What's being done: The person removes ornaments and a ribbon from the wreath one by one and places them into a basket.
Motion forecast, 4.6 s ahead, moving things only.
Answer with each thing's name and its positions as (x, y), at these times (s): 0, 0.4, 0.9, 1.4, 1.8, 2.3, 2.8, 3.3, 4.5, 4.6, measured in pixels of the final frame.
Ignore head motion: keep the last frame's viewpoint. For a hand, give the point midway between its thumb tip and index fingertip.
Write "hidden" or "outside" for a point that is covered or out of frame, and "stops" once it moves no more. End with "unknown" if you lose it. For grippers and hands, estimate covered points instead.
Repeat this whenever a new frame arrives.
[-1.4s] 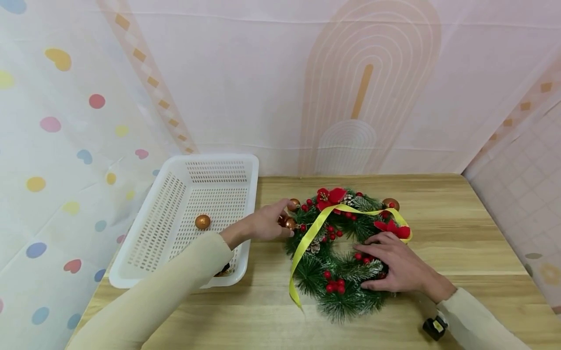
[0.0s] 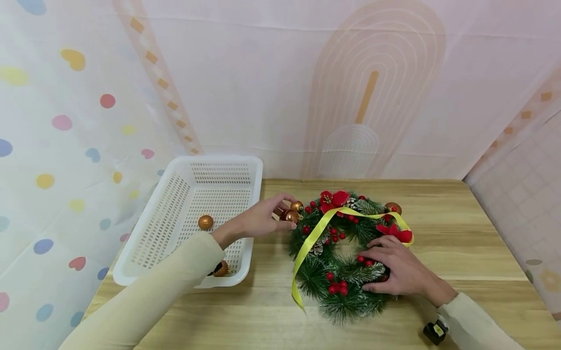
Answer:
large shiny copper bauble: (292, 218) (287, 214) (281, 209) (273, 206) (261, 202) (243, 199) (226, 197) (214, 201) (207, 205) (207, 204)
left hand: (285, 213) (280, 210) (274, 204) (267, 202) (255, 198) (235, 194) (217, 192) (207, 194) (199, 198) (198, 198)

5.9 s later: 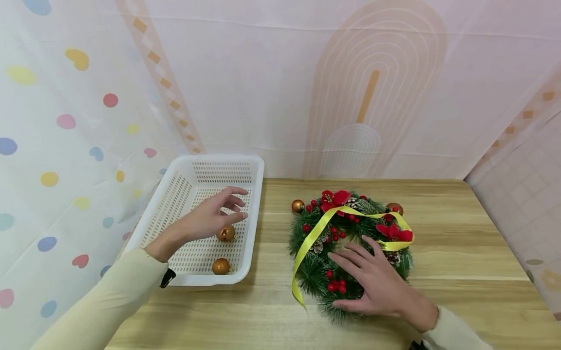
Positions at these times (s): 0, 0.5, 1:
left hand: (236, 204) (253, 206) (259, 210)
right hand: (317, 276) (299, 267) (305, 266)

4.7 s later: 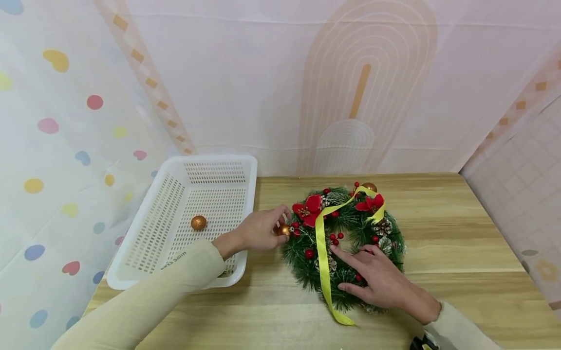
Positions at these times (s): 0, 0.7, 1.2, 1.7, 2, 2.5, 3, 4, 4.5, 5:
small satin gold bauble: (283, 231) (284, 231) (282, 230) (282, 228) (281, 227) (275, 220) (261, 214) (224, 206) (207, 204) (197, 202)
left hand: (277, 230) (278, 230) (277, 228) (277, 225) (276, 223) (270, 216) (256, 208) (221, 201) (205, 198) (195, 197)

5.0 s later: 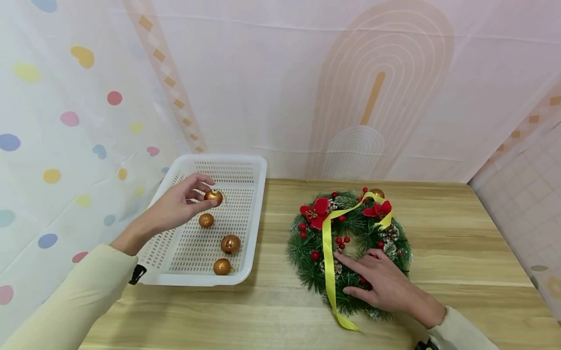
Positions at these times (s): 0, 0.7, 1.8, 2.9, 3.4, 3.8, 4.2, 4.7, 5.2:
small satin gold bauble: (213, 197) (208, 198) (237, 195) stops
left hand: (205, 194) (198, 194) (215, 202) (254, 192) (252, 192) (253, 185) (253, 184) unknown
right hand: (325, 271) (325, 271) (325, 271) (325, 274) (325, 275) (326, 274) (321, 254) (301, 245) (301, 241)

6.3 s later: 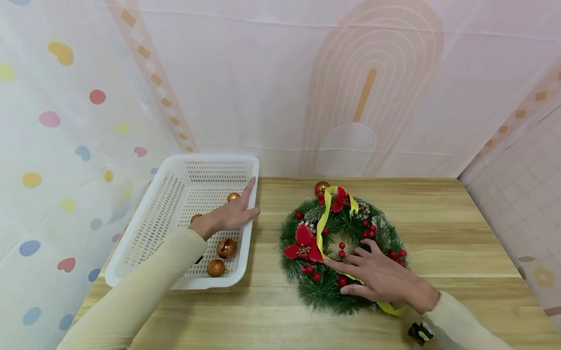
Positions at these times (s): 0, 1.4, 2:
large shiny copper bauble: (322, 190) (322, 189) (297, 199)
right hand: (319, 274) (289, 251) (299, 269)

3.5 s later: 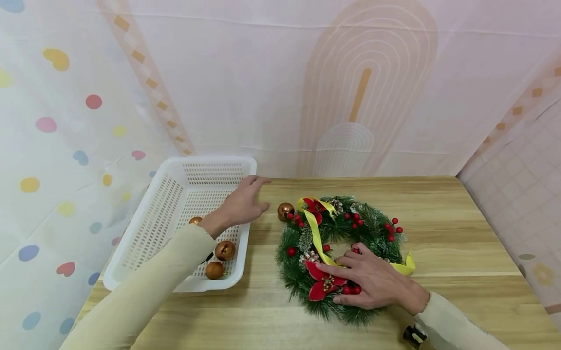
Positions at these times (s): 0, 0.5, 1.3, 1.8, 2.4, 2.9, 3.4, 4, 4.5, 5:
large shiny copper bauble: (286, 212) (286, 212) (284, 215) (285, 213) (284, 212) (280, 212) (278, 214) (276, 212) (275, 208) (267, 205)
left hand: (258, 192) (276, 200) (274, 209) (273, 211) (272, 211) (270, 211) (268, 212) (268, 211) (267, 208) (259, 202)

